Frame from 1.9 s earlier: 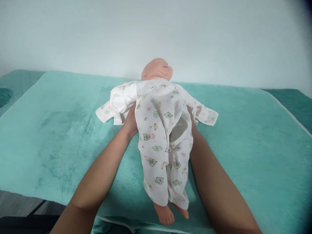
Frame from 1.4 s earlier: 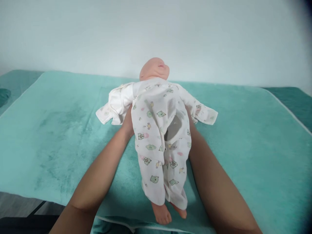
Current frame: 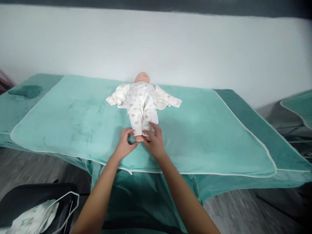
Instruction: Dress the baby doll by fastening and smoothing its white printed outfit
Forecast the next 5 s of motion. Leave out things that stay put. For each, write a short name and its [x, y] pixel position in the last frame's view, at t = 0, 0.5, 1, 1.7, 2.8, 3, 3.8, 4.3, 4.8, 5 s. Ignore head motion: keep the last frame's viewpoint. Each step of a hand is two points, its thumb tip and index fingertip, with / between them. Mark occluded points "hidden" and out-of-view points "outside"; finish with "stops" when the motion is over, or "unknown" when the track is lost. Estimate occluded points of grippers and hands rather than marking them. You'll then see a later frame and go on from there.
left hand: [136, 142]/[134, 132] [139, 141]/[135, 134] [136, 139]/[129, 139] [135, 140]/[134, 134] [128, 144]/[129, 143] [129, 145]/[128, 142] [127, 145]/[126, 142] [136, 141]/[138, 138] [127, 143]/[128, 142] [124, 147]/[125, 146]
right hand: [143, 136]/[143, 132] [143, 134]/[140, 134] [143, 137]/[142, 134] [151, 141]/[151, 139] [160, 142]/[159, 142] [159, 142]/[159, 142] [154, 140]/[153, 137] [151, 142]/[146, 140] [150, 148]/[147, 147] [149, 149]/[149, 150]

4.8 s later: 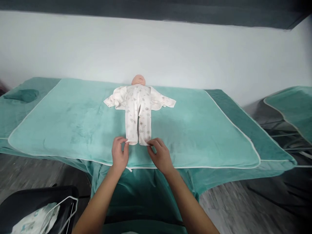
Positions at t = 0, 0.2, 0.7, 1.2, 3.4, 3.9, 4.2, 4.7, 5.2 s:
left hand: [126, 142]/[127, 141] [123, 147]/[124, 145] [126, 115]/[129, 111] [127, 111]/[129, 106] unknown
right hand: [148, 146]/[145, 145] [147, 147]/[147, 148] [149, 112]/[148, 106] [147, 108]/[147, 110] [139, 115]/[137, 111] [148, 113]/[145, 115] [149, 120]/[145, 119] [146, 118]/[145, 122] [147, 116]/[145, 116]

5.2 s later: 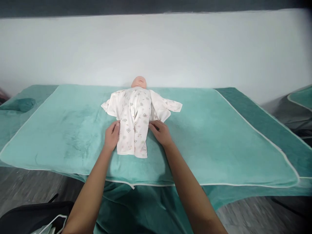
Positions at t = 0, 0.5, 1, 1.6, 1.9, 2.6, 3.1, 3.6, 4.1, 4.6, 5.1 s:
white printed baby pants: [134, 125] [141, 126] stops
white printed baby shirt: [137, 97] [137, 97] [139, 97] [136, 98] [136, 97] [136, 102] [141, 97] [141, 102] stops
left hand: [118, 124]/[121, 121] [134, 132]/[133, 123] [110, 110]/[105, 108] [116, 109]/[116, 110] [112, 108]/[113, 110] [112, 105]/[114, 104] [147, 103]/[148, 111] [138, 88]/[139, 90] [136, 84]/[136, 85] [139, 85]/[140, 87] [139, 85]/[140, 86]
right hand: [149, 125]/[148, 125] [158, 121]/[156, 116] [168, 106]/[171, 107] [166, 110]/[169, 111] [160, 94]/[163, 96] [142, 90]/[141, 91] [148, 91]/[147, 89] [144, 90]/[144, 91] [144, 88]/[143, 90] [143, 82]/[142, 84] [142, 84]/[141, 85]

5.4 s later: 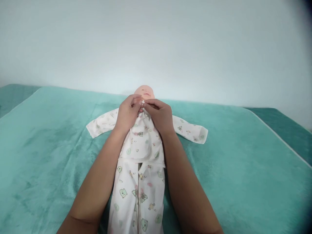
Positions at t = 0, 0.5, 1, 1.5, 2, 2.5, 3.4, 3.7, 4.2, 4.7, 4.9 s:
left hand: [142, 102]/[143, 98] [141, 100]/[142, 99] [141, 104]/[141, 99] [135, 106]/[145, 103] [135, 107]/[145, 104] [136, 111]/[142, 107] [140, 116]/[141, 117] [142, 116]/[143, 117] [144, 117]/[145, 118] [145, 117]/[146, 116] [146, 115]/[145, 114]
right hand: [145, 105]/[143, 104] [141, 108]/[139, 109] [141, 109]/[147, 102] [149, 106]/[150, 100] [154, 109]/[147, 105] [152, 117]/[149, 114] [146, 122]/[150, 122] [150, 121]/[151, 123] [154, 117]/[154, 120] [152, 119]/[151, 122] [149, 120]/[148, 122]

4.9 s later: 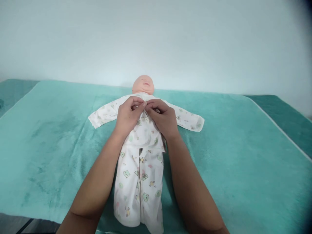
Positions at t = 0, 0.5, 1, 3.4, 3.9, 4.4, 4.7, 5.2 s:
left hand: [145, 104]/[144, 103] [142, 105]/[140, 100] [141, 105]/[142, 101] [139, 102]/[141, 102] [139, 103]/[144, 102] [136, 105]/[143, 106] [136, 107]/[140, 108] [140, 117]/[138, 122]

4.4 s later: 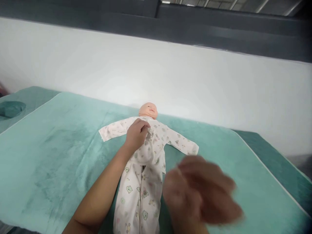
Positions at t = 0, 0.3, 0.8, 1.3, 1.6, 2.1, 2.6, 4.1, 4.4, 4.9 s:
left hand: [145, 127]/[150, 129] [144, 128]/[148, 130] [148, 138]/[146, 142] [151, 137]/[146, 141] [152, 135]/[147, 140] [157, 139]/[153, 144] [156, 138]/[152, 143] [153, 141]/[146, 147] [148, 145]/[139, 149] [137, 154]/[134, 153]
right hand: [157, 163]/[155, 156] [157, 129]/[155, 127] [153, 147]/[156, 147] [153, 142]/[153, 145] [158, 141]/[160, 143] [157, 138]/[159, 142] [155, 139]/[157, 145] [153, 141]/[155, 142] [153, 142]/[156, 147] [158, 163]/[159, 162]

